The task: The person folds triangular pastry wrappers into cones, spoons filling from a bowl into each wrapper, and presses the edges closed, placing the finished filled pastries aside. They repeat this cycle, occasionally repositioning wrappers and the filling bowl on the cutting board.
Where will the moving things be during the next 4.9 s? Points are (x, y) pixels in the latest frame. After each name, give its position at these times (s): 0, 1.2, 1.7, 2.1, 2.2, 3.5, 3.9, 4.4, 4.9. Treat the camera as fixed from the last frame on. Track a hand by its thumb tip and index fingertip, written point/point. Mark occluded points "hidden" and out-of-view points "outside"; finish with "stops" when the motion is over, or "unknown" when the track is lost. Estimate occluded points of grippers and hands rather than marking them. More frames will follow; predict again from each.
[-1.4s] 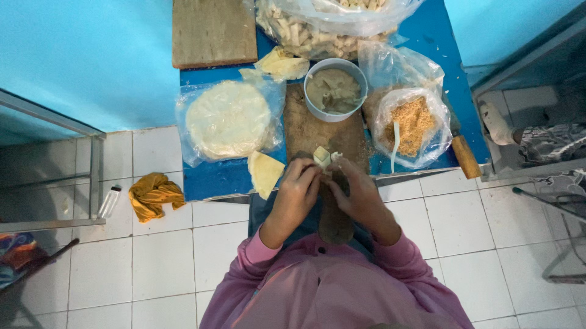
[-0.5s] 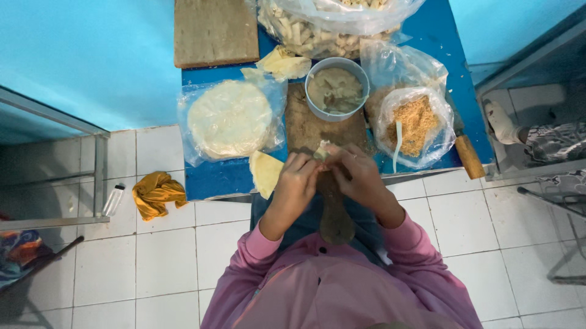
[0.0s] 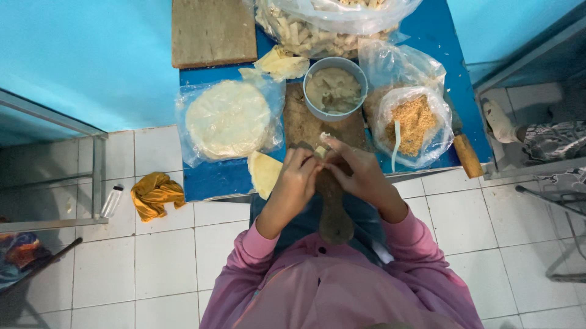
pale pastry wrapper with filling: (320, 153) (318, 153) (325, 152) (373, 47) hidden hidden hidden hidden hidden
triangular pastry wrapper: hidden hidden hidden hidden hidden hidden hidden (207, 140) (313, 158)
left hand: (318, 169)/(319, 164) (311, 154)/(313, 148) (279, 179)/(276, 165) (274, 193)/(269, 179) (272, 193)/(268, 182) (264, 191)/(263, 186) (255, 173)/(254, 170) (203, 134)/(207, 138) (310, 155)/(308, 146)
right hand: (329, 167)/(325, 138) (331, 163)/(322, 140) (326, 162)/(320, 124) (382, 78)/(392, 40) (391, 36)/outside (302, 186)/(294, 169) (285, 202)/(269, 183) (286, 202)/(269, 181) (317, 165)/(333, 131)

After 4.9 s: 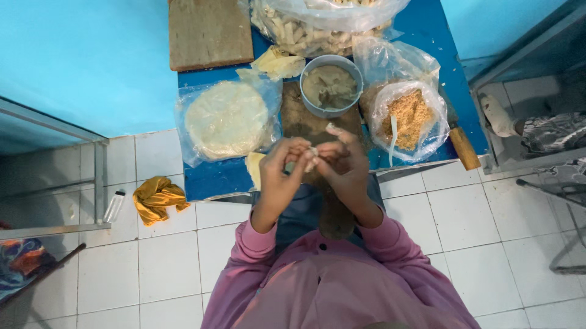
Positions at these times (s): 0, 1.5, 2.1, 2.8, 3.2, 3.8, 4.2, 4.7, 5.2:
white plastic spoon: (395, 133) (395, 133) (395, 133) (395, 133) (395, 133) (395, 133) (395, 133) (429, 130) (425, 130)
triangular pastry wrapper: (311, 155) (331, 175) (335, 154) (334, 162) (330, 162) stops
left hand: (309, 153)/(306, 143) (324, 167)/(316, 143) (315, 167)/(324, 156) (314, 176)/(321, 167) (314, 183)/(321, 170) (314, 184)/(317, 173) (314, 174)/(308, 170) (314, 159)/(307, 151) (312, 165)/(304, 151)
right hand: (315, 162)/(330, 128) (331, 170)/(331, 131) (372, 129)/(356, 107) (366, 101)/(346, 94) (349, 165)/(323, 149) (363, 158)/(348, 137) (385, 162)/(401, 136) (444, 136)/(465, 118) (448, 134)/(468, 122)

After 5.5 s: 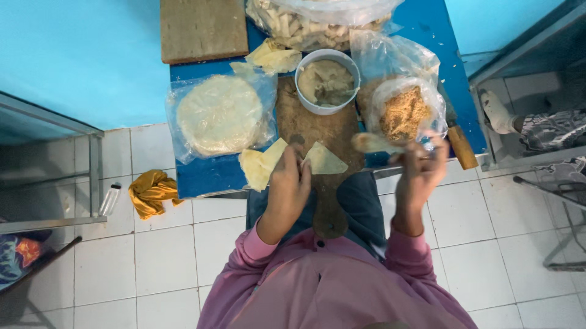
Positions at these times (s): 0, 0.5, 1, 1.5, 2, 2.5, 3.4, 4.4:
white plastic spoon: (383, 145) (334, 169) (412, 124) (401, 123) stops
left hand: (306, 162)/(299, 149) (309, 161)/(305, 149) (321, 167)/(317, 154) (318, 172)/(323, 162) (316, 170)/(318, 154) (319, 180)/(319, 166) (312, 169)/(317, 161) (313, 161)/(315, 158)
right hand: (410, 145)/(425, 133) (353, 188)/(351, 189) (404, 146)/(421, 133) (345, 168)/(355, 141) (326, 170)/(333, 150) (330, 179)/(321, 160) (327, 172)/(326, 151) (326, 165)/(322, 143)

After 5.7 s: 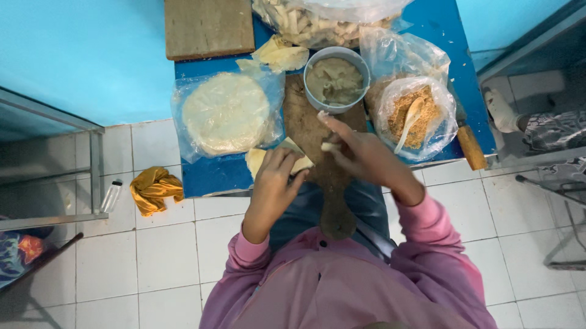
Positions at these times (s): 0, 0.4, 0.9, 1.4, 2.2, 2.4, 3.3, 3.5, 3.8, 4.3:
triangular pastry wrapper: (295, 156) (293, 149) (305, 159) (277, 156) (313, 147) (320, 142) (333, 153) (339, 152) stops
left hand: (304, 172)/(300, 156) (309, 167)/(306, 163) (307, 165)/(307, 159) (241, 139)/(242, 138) (301, 149)/(309, 134) (308, 156)/(314, 132) (318, 163)/(316, 145) (331, 173)/(330, 154) (332, 175)/(331, 160) (327, 173)/(322, 158)
right hand: (333, 154)/(324, 114) (393, 37)/outside (324, 169)/(322, 154) (315, 172)/(311, 151) (318, 154)/(337, 109) (328, 149)/(347, 109) (346, 152)/(355, 121) (366, 132)/(368, 99) (369, 100)/(354, 98) (348, 139)/(340, 130)

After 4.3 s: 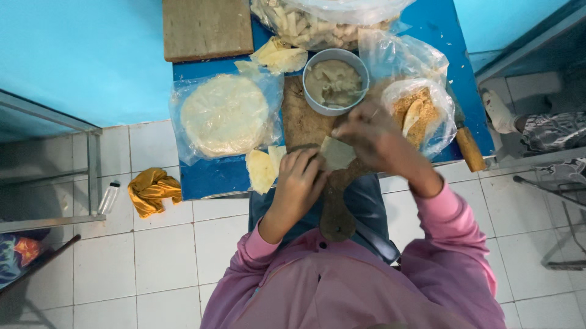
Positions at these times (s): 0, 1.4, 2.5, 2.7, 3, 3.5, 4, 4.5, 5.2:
white plastic spoon: (410, 120) (418, 120) (432, 130) (427, 134) (362, 159) (352, 161) (428, 135) (414, 136) (414, 136)
triangular pastry wrapper: (337, 154) (341, 154) (331, 162) (330, 162) (327, 162) (331, 163) (334, 162) (333, 162) (328, 157)
left hand: (326, 175)/(321, 160) (329, 150)/(328, 138) (316, 166)/(311, 149) (314, 167)/(309, 150) (315, 168)/(311, 152) (316, 166)/(312, 150) (323, 169)/(321, 159) (322, 173)/(326, 162) (322, 176)/(326, 160)
right hand: (347, 141)/(339, 132) (427, 136)/(443, 129) (453, 132)/(473, 122) (452, 138)/(473, 129) (387, 156)/(400, 142) (376, 165)/(390, 155) (451, 145)/(467, 145) (347, 174)/(359, 153) (333, 174)/(341, 153)

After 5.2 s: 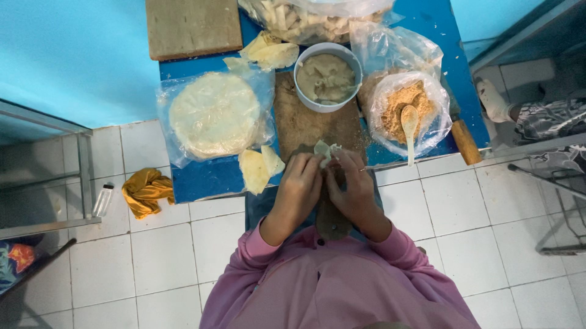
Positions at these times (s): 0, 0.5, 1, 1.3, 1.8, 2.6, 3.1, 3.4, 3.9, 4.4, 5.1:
triangular pastry wrapper: (323, 154) (322, 152) (320, 151) (321, 151) (321, 149) (316, 137) (356, 153) hidden hidden hidden hidden
triangular pastry wrapper: (272, 160) (272, 160) (272, 160) (272, 160) (272, 160) (276, 161) (278, 162) (275, 161) (304, 156) (328, 155) (328, 155)
left hand: (318, 173)/(321, 156) (322, 180)/(323, 164) (317, 165)/(319, 158) (320, 170)/(320, 161) (314, 161)/(318, 156) (286, 152)/(287, 136) (278, 161)/(277, 152) (277, 163)/(276, 159) (291, 145)/(289, 138) (313, 154)/(307, 150) (309, 162)/(307, 145)
right hand: (328, 170)/(336, 149) (331, 170)/(332, 147) (331, 163)/(329, 136) (332, 170)/(330, 145) (333, 157)/(325, 132) (328, 147)/(317, 123) (360, 160)/(336, 125) (388, 25)/outside (312, 165)/(303, 110) (341, 123)/(333, 90) (344, 115)/(344, 94)

